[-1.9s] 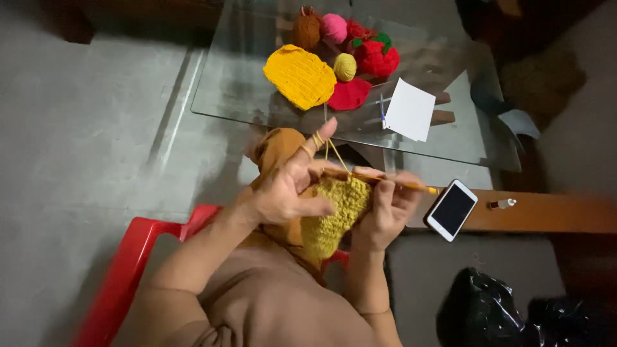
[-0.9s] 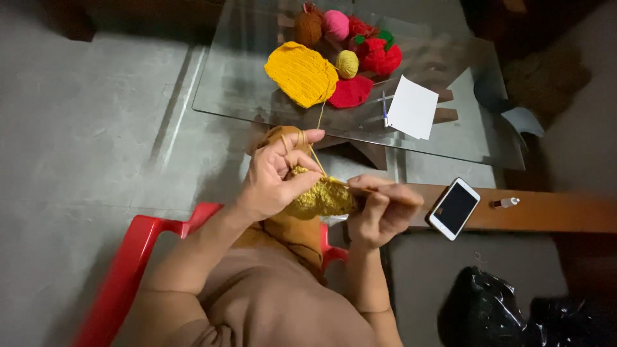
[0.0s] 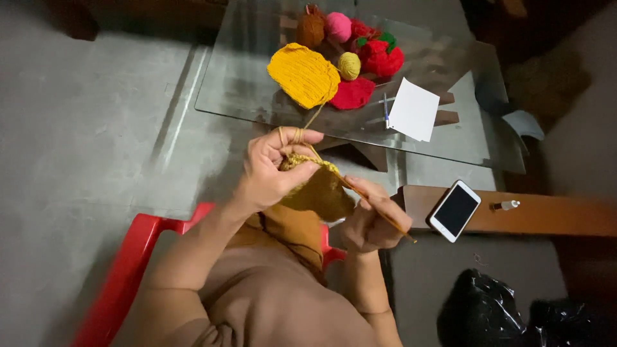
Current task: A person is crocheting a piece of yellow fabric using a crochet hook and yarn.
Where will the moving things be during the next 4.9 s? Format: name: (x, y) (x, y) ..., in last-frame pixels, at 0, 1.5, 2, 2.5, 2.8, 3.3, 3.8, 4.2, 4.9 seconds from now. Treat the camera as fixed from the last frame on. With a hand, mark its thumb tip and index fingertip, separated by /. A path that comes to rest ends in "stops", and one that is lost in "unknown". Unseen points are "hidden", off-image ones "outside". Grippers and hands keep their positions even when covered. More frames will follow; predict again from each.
orange-gold crochet hook: (371, 202) (346, 188) (380, 192) (352, 187) (365, 199) (379, 194) (364, 180) (363, 185) (381, 186)
small mustard-yellow crochet piece: (318, 190) (309, 202) (295, 195) (320, 210) (307, 212) (289, 199) (316, 205) (319, 217) (303, 211)
left hand: (317, 166)/(316, 133) (336, 190)/(327, 118) (313, 171)/(315, 135) (342, 185)/(333, 122) (325, 189)/(342, 139) (307, 177)/(315, 153) (339, 185)/(314, 106) (342, 195)/(329, 128) (315, 185)/(318, 115)
right hand: (360, 192)/(365, 194) (336, 191)/(340, 193) (385, 191)/(388, 192) (343, 190)/(351, 190) (354, 202)/(364, 201) (383, 192)/(391, 194) (355, 179)/(363, 180) (358, 191)/(369, 188) (388, 190)/(393, 186)

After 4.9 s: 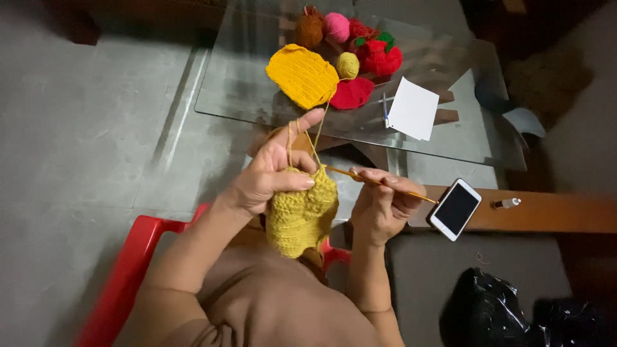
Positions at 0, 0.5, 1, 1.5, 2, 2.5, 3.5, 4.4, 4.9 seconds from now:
orange-gold crochet hook: (380, 184) (381, 183) (376, 187) (381, 181) (380, 195) (358, 208) (364, 176) (376, 193) (377, 204)
small mustard-yellow crochet piece: (302, 210) (302, 205) (318, 200) (319, 198) (318, 194) (328, 180) (324, 181) (298, 195) (306, 201)
left hand: (313, 184)/(315, 114) (320, 183)/(321, 114) (327, 187)/(324, 139) (317, 180)/(318, 142) (315, 171)/(314, 140) (331, 171)/(331, 146) (327, 170)/(316, 123) (315, 174)/(316, 128) (315, 175)/(314, 124)
right hand: (387, 188)/(391, 184) (393, 185)/(394, 182) (376, 182)/(383, 183) (394, 183)/(391, 179) (384, 190)/(389, 194) (349, 198)/(341, 198) (371, 182)/(378, 182) (376, 189)/(379, 195) (367, 198)/(371, 201)

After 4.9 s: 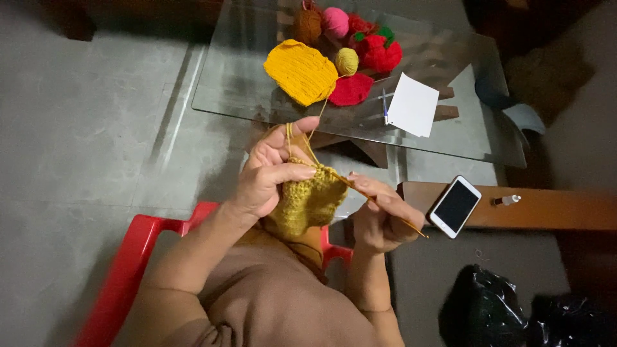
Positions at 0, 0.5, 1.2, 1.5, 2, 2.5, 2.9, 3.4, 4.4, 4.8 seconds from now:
orange-gold crochet hook: (378, 203) (362, 187) (387, 196) (369, 199) (367, 183) (395, 198) (384, 170) (373, 169) (354, 170) (381, 176)
small mustard-yellow crochet piece: (307, 200) (329, 196) (319, 212) (320, 195) (313, 201) (297, 189) (310, 194) (308, 200) (311, 201) (322, 205)
left hand: (315, 174)/(314, 122) (342, 197)/(328, 129) (276, 131)/(300, 132) (342, 186)/(291, 91) (321, 175)/(285, 99) (304, 163)/(272, 90) (309, 166)/(295, 113) (307, 170)/(314, 147) (319, 177)/(305, 117) (293, 149)/(279, 108)
right hand: (367, 197)/(372, 200) (356, 187)/(366, 185) (384, 191)/(388, 191) (361, 194)/(369, 196) (371, 190)/(377, 187) (394, 201)/(405, 203) (388, 168)/(395, 170) (375, 168)/(380, 169) (350, 170)/(358, 169) (383, 179)/(389, 180)

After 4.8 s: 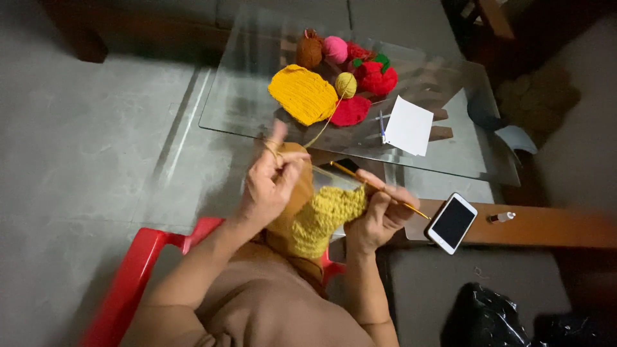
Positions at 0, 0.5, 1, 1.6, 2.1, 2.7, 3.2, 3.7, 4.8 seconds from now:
orange-gold crochet hook: (380, 190) (372, 197) (367, 199) (367, 143) (336, 127) (365, 118) (344, 108) (341, 115) (353, 123)
small mustard-yellow crochet piece: (324, 217) (321, 212) (327, 202) (314, 165) (311, 111) (311, 108) (315, 105) (297, 111) (290, 106)
left hand: (298, 163)/(284, 125) (313, 192)/(302, 121) (331, 199)/(297, 127) (321, 131)/(312, 93) (324, 104)/(297, 58) (311, 94)/(305, 58) (321, 104)/(298, 60) (308, 102)/(302, 63) (298, 90)/(320, 71)
right hand: (382, 192)/(387, 193) (370, 199)/(379, 198) (371, 195)/(366, 189) (380, 139)/(378, 141) (335, 129)/(329, 127) (368, 116)/(367, 122) (345, 109)/(349, 109) (337, 114)/(340, 112) (351, 122)/(357, 124)

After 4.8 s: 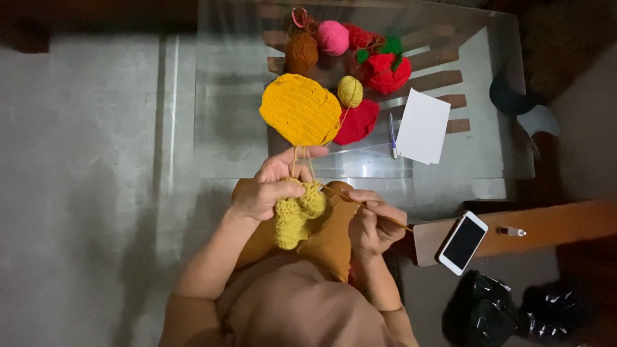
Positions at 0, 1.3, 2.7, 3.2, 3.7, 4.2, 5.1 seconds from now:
orange-gold crochet hook: (367, 207) (362, 212) (371, 182) (374, 197) (376, 185) (354, 211) (380, 205)
small mustard-yellow crochet piece: (299, 211) (305, 211) (337, 225) (339, 201) (316, 207) (329, 195) (329, 179)
left hand: (306, 194)/(326, 149) (307, 191)/(323, 157) (297, 176)/(304, 190) (345, 204)/(338, 159) (323, 190)/(325, 168) (339, 192)/(333, 156) (329, 185)/(327, 172)
right hand: (365, 207)/(372, 209) (360, 211)/(366, 211) (384, 179)/(382, 177) (371, 200)/(365, 206) (384, 184)/(382, 181) (345, 204)/(349, 203) (382, 215)/(395, 213)

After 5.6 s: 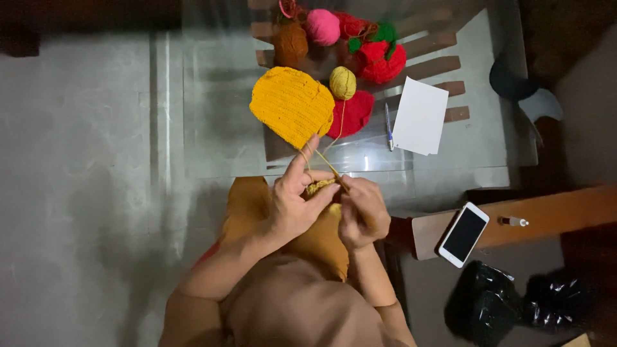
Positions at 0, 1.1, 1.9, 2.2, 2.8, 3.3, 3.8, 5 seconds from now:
orange-gold crochet hook: (351, 195) (342, 195) (371, 207) (362, 187) (373, 182) (371, 184) (385, 191) (378, 184)
small mustard-yellow crochet piece: (323, 189) (316, 208) (304, 206) (329, 185) (339, 167) (328, 212) (349, 199) (318, 205)
left hand: (332, 188)/(310, 135) (333, 191)/(317, 135) (309, 187)/(322, 157) (341, 201)/(337, 156) (292, 177)/(298, 158) (333, 211)/(322, 123) (353, 205)/(329, 139) (323, 195)/(315, 140)
right hand: (343, 195)/(349, 194) (341, 202)/(335, 202) (378, 208)/(382, 207) (362, 186)/(363, 187) (383, 179)/(381, 178) (376, 180)/(379, 178) (387, 196)/(389, 190) (386, 181)/(387, 181)

